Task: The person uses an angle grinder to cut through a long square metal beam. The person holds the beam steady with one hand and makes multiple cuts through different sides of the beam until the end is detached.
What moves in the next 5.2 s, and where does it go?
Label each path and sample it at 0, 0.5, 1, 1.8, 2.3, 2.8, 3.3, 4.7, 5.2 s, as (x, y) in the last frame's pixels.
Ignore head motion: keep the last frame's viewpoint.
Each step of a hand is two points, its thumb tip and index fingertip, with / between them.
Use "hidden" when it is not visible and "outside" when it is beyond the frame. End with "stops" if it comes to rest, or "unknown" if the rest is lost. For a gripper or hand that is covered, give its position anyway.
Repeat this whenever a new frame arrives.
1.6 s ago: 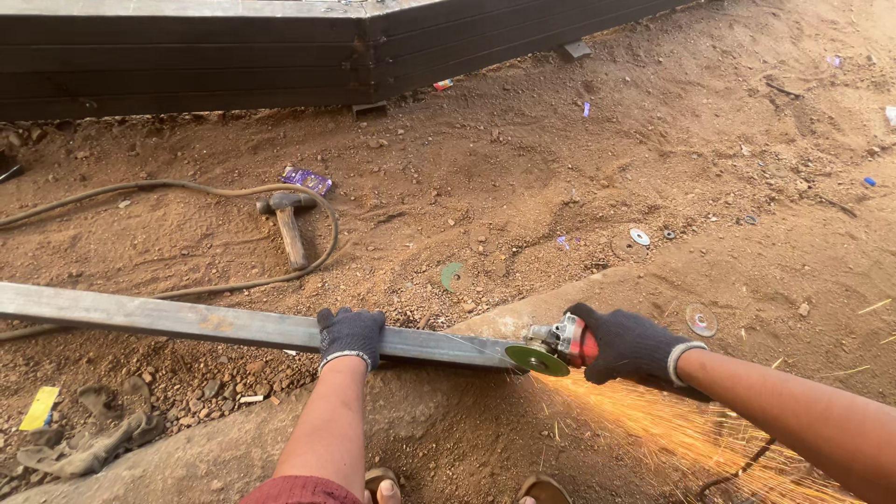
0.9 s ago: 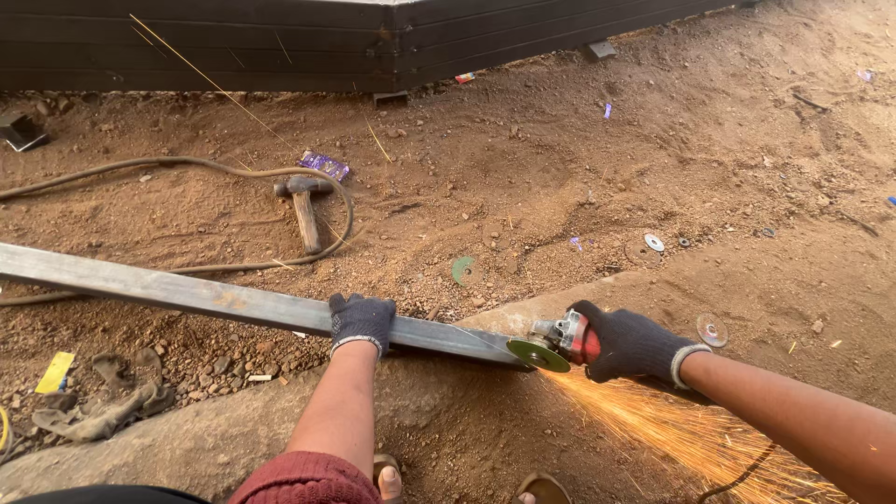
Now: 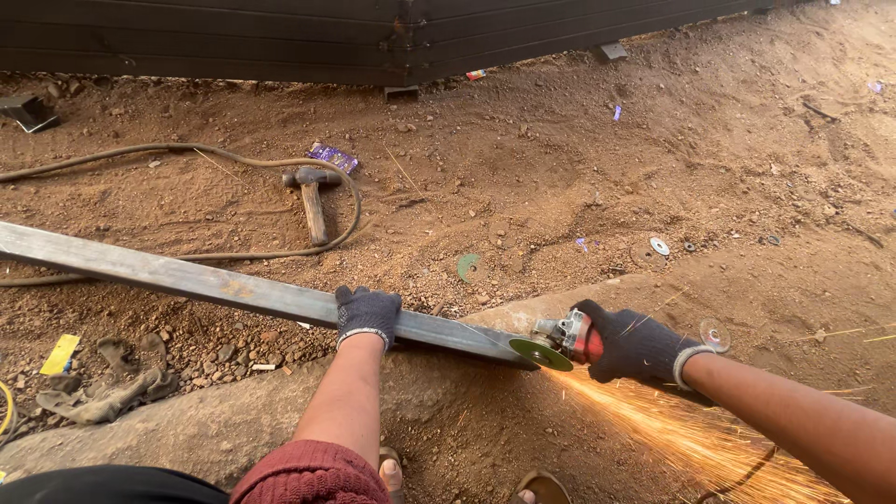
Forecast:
red angle grinder with green disc: (582, 339) (583, 341) (581, 340) (575, 338) (571, 335) (570, 332) (591, 338) (597, 352) (594, 346)
right hand: (601, 372)/(582, 308) (597, 372)/(579, 311) (596, 377)/(578, 309) (592, 370)/(572, 308) (586, 367)/(566, 304) (584, 366)/(565, 302) (605, 373)/(584, 308) (605, 385)/(594, 328) (607, 382)/(590, 322)

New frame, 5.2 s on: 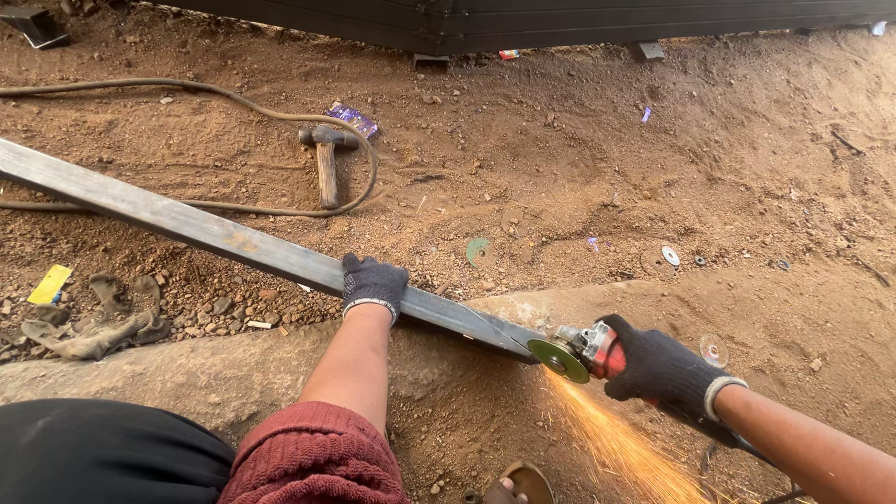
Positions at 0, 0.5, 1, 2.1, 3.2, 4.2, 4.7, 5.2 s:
red angle grinder with green disc: (602, 353) (600, 351) (597, 347) (581, 338) (577, 334) (569, 329) stops
right hand: (611, 390)/(600, 328) (608, 392)/(598, 325) (605, 389)/(594, 323) (591, 379)/(580, 308) (590, 373)/(578, 308) (580, 369)/(570, 307) (577, 364)/(571, 304) (573, 362)/(567, 304)

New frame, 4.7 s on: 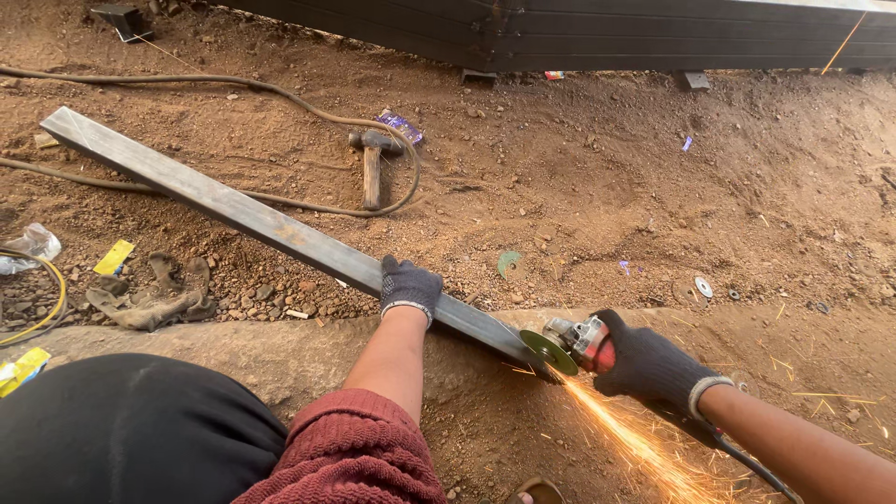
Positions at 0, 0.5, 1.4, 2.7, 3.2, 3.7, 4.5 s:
red angle grinder with green disc: (595, 346) (593, 344) (588, 341) (581, 335) (578, 332) stops
right hand: (604, 385)/(601, 324) (599, 382)/(597, 323) (596, 378)/(594, 312) (585, 370)/(585, 310) (584, 370)/(584, 307) (585, 368)/(582, 303) (577, 365)/(581, 298)

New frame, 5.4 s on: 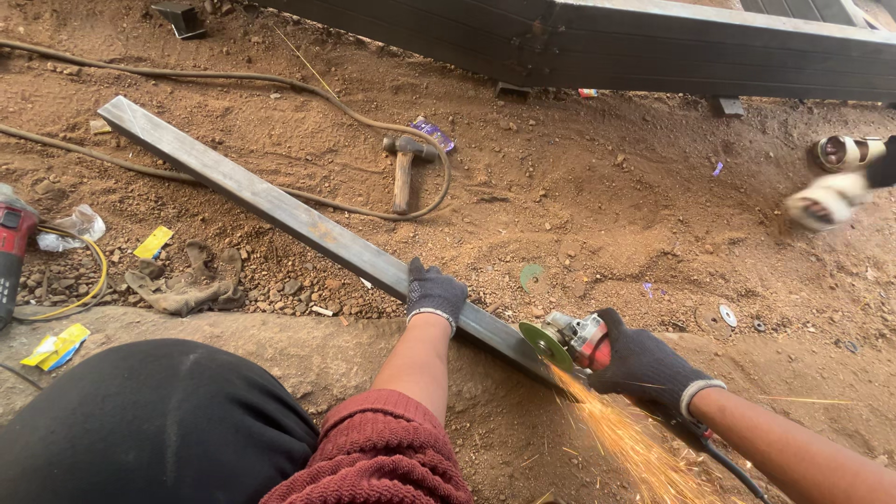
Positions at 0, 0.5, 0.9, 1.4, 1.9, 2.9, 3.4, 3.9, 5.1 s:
red angle grinder with green disc: (592, 343) (590, 345) (589, 341) (586, 340) (586, 339) (581, 333) (581, 332) (604, 327) (597, 345)
right hand: (597, 382)/(603, 319) (591, 384)/(596, 315) (591, 383)/(598, 314) (593, 380)/(594, 310) (591, 380)/(593, 316) (593, 372)/(588, 322) (590, 374)/(585, 313) (604, 367)/(609, 302) (597, 383)/(593, 304)

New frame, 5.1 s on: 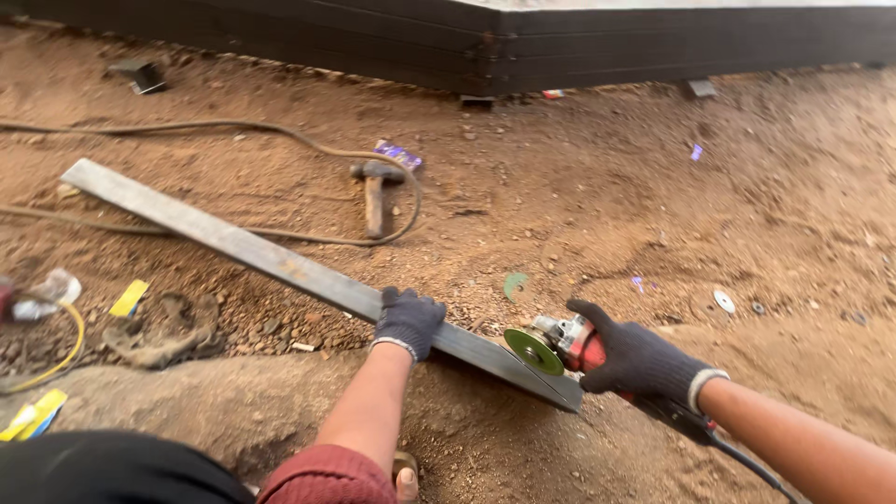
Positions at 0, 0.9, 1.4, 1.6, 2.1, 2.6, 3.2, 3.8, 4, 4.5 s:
long square metal beam: (319, 281) (323, 285) (324, 285) (324, 284) (323, 284) (326, 287) (321, 283) (348, 294) (336, 284) (335, 283)
red angle grinder with green disc: (582, 346) (571, 342) (571, 342) (573, 342) (569, 340) (571, 342) (565, 338) (575, 343) stops
right hand: (586, 385)/(575, 303) (580, 380)/(560, 304) (582, 382)/(558, 306) (582, 381)/(558, 306) (582, 380)/(558, 305) (590, 379)/(556, 308) (584, 373)/(555, 305) (593, 376)/(560, 306) (599, 378)/(570, 310) (601, 377)/(570, 307)

